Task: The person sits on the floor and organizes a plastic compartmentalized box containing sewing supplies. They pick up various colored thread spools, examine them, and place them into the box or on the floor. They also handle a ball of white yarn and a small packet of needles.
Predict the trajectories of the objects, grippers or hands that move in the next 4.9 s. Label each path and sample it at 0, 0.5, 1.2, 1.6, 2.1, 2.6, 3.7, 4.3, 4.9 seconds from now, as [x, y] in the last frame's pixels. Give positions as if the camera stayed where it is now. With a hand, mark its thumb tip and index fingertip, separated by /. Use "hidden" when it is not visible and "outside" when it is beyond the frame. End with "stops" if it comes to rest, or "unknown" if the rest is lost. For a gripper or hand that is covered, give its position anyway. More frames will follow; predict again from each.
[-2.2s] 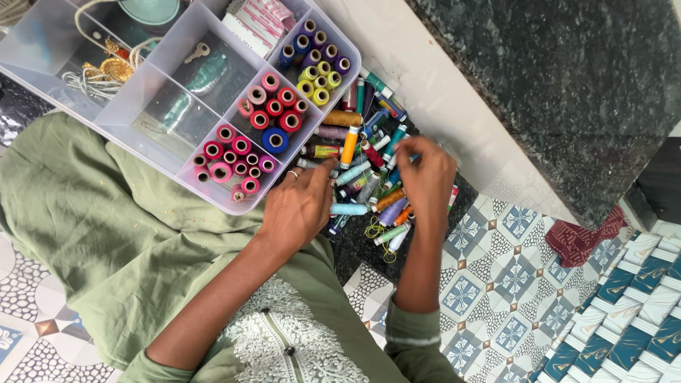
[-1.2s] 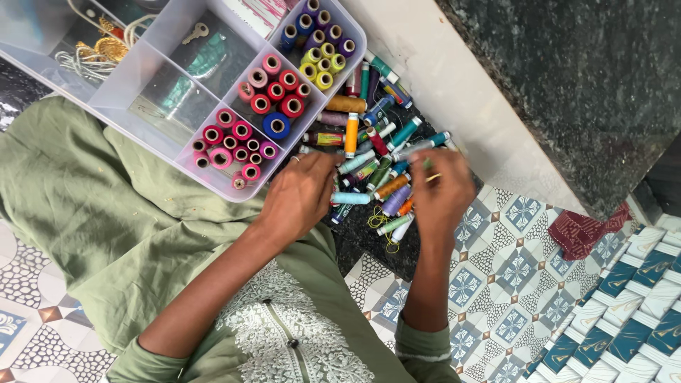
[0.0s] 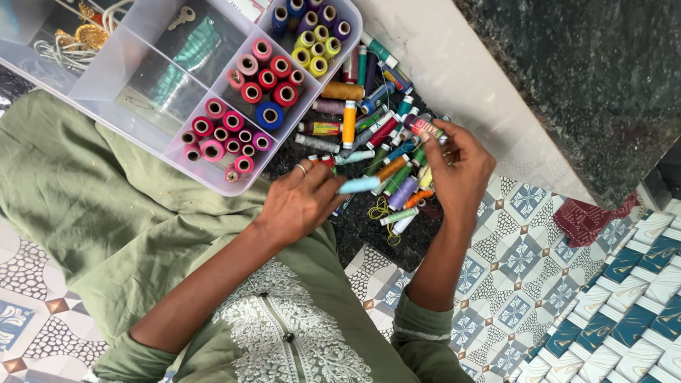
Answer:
red thread spool with white label: [322, 162] [329, 179] [329, 172] [338, 178] [288, 119] [237, 102] hidden [229, 101] [229, 101]
dark purple thread spool with label: [427, 129] [410, 117] stops
light blue thread spool: [360, 185] [355, 177] [345, 186] [343, 181] [341, 175] stops
dark orange thread spool: hidden hidden [318, 190] [315, 182] [312, 172] stops
left hand: [343, 194]/[340, 177] [320, 176]/[320, 155] [320, 206]/[310, 167] [329, 196]/[325, 174] [242, 198]/[233, 181] [207, 139]/[184, 103] [180, 115]/[172, 69] [291, 185]/[301, 174] [334, 212]/[329, 178]
right hand: [427, 138]/[436, 121] [369, 182]/[374, 176] [329, 182]/[339, 174] [337, 189]/[345, 163] [305, 132]/[308, 101] [251, 112]/[244, 85] [223, 103]/[220, 96] [400, 123]/[391, 112] [391, 118]/[405, 124]

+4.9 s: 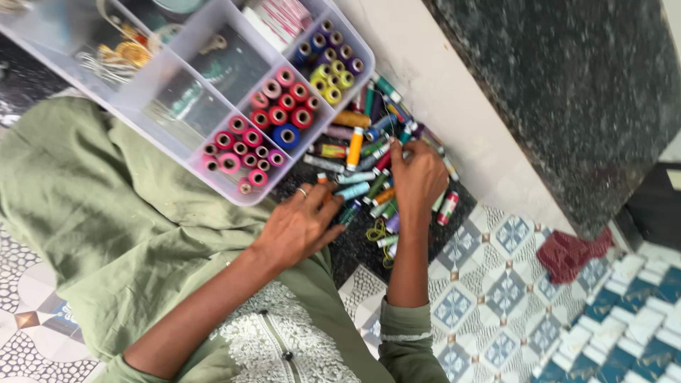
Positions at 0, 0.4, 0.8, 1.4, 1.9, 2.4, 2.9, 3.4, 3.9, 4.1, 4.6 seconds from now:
maroon thread spool with green label: hidden hidden hidden hidden hidden hidden [368, 93] [388, 148] [422, 183] [456, 186] [438, 192]
crimson thread spool: [384, 159] [411, 139] [329, 114] hidden hidden hidden hidden [344, 101] stops
left hand: [340, 228]/[337, 196] [334, 232]/[334, 209] [324, 226]/[327, 208] [317, 219]/[321, 203] [320, 219]/[321, 203] [320, 223]/[322, 204] [323, 223]/[326, 204] [346, 209]/[351, 166] [358, 198]/[353, 136] [359, 201]/[358, 139] [393, 211]/[404, 164]
right hand: [394, 144]/[406, 151] [425, 147]/[433, 140] [349, 120]/[354, 105] [410, 143]/[407, 124] [359, 131]/[363, 115] [341, 98]/[363, 102] [363, 109]/[377, 112] [393, 157]/[388, 156] [422, 202]/[440, 179] [454, 203]/[476, 185] [440, 213]/[466, 192]

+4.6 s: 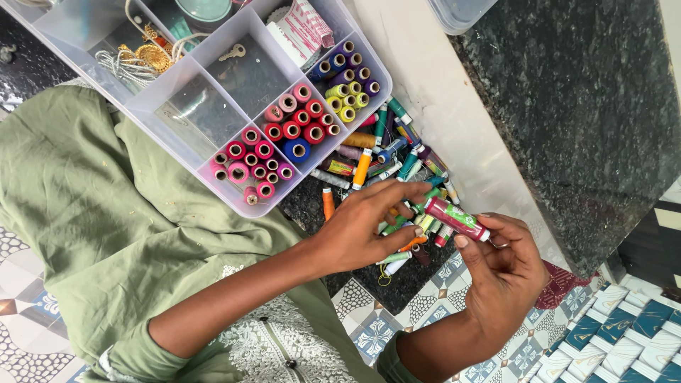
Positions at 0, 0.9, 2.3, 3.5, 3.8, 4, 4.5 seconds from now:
maroon thread spool with green label: [455, 217] [360, 175] [341, 143] [326, 148] [334, 143] [329, 144] [323, 142]
left hand: [413, 233]/[428, 188] [205, 183]/[188, 145] [310, 153]/[300, 159] [307, 147]/[299, 153] [300, 145]/[293, 150] [301, 146]/[293, 152] [304, 140]/[294, 145]
right hand: [457, 238]/[484, 220] [373, 188]/[391, 172] [348, 153]/[355, 133] [331, 162]/[331, 144] [344, 153]/[346, 133] [345, 152]/[345, 129] [334, 147]/[337, 127]

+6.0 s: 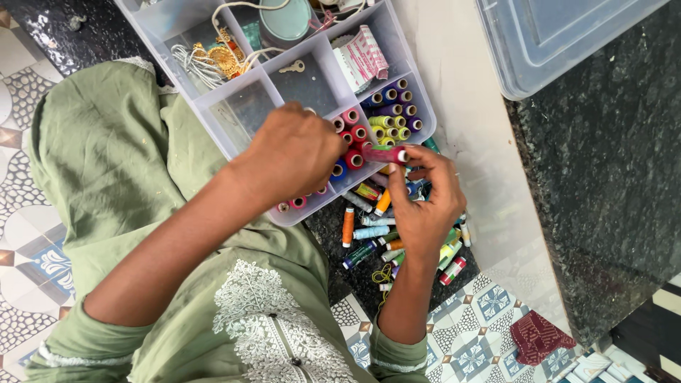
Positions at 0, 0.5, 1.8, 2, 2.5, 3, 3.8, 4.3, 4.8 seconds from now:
maroon thread spool with green label: [384, 154] [360, 152] [346, 152] stops
left hand: [320, 157]/[316, 157] [320, 153]/[316, 155] [312, 153]/[305, 157] [305, 152]/[302, 154] [308, 143]/[311, 141] [319, 143]/[307, 134] [314, 138]/[303, 128] [336, 134]/[352, 122] [346, 127]/[345, 123]
right hand: [395, 164]/[411, 148] [369, 163]/[381, 147] [349, 164]/[351, 154] [357, 173]/[342, 152] [365, 163]/[353, 137] [348, 160]/[351, 145] [389, 167]/[393, 145] [450, 219]/[463, 204] [442, 219]/[454, 207]

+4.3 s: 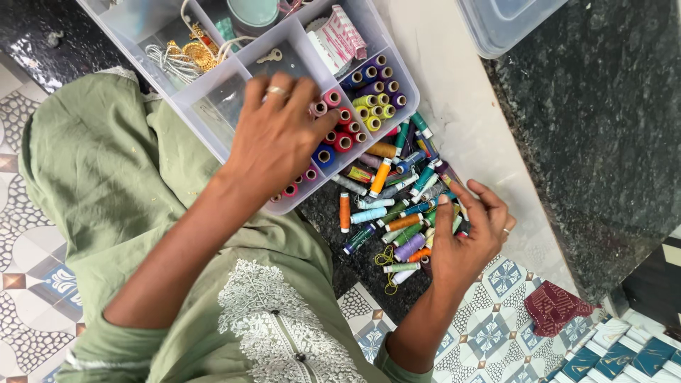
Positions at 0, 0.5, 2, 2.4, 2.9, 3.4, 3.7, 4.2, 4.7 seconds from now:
bright pink thread spool: hidden hidden [332, 199] [268, 200] [306, 180] [327, 158] [335, 147] [397, 135] [348, 214]
left hand: [317, 126]/[332, 112] [326, 118]/[325, 115] [228, 128]/[223, 94] [221, 163]/[212, 133] [294, 215]/[282, 160] [314, 194]/[302, 132] [317, 195]/[321, 125] [349, 193]/[361, 148] [346, 121]/[354, 78]
right hand: [441, 201]/[452, 185] [433, 201]/[443, 188] [350, 207]/[355, 191] [282, 203]/[279, 192] [331, 184]/[343, 163] [351, 173]/[369, 161] [356, 165]/[362, 156] [402, 154]/[419, 149] [364, 220]/[372, 204]

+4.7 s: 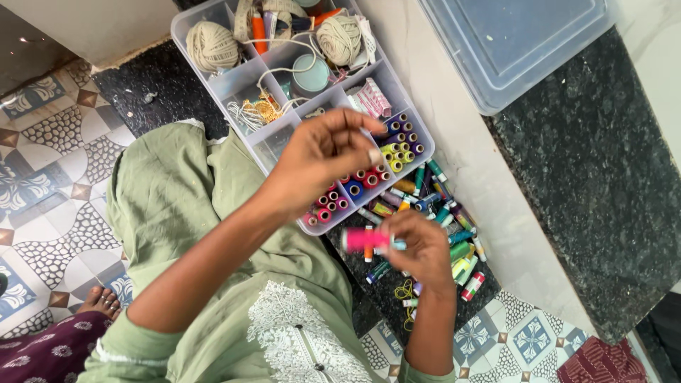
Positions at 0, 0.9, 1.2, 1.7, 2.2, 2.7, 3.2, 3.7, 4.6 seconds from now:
bright pink thread spool: [369, 240] [399, 211] [407, 229] [363, 250] [323, 246] [321, 213] [321, 218] stops
left hand: [371, 159]/[379, 130] [365, 245]/[376, 236] [365, 246]/[369, 237] [361, 264]/[370, 238] [323, 255]/[332, 236] [268, 230]/[273, 215] [280, 225]/[281, 205] [306, 214]/[309, 197] [295, 190]/[294, 188]
right hand: [383, 249]/[390, 235] [400, 231]/[412, 221] [412, 240]/[420, 232] [375, 256]/[383, 246] [339, 252]/[341, 237] [338, 220]/[334, 206] [336, 220]/[323, 209] [433, 218]/[434, 211] [429, 228]/[433, 223]

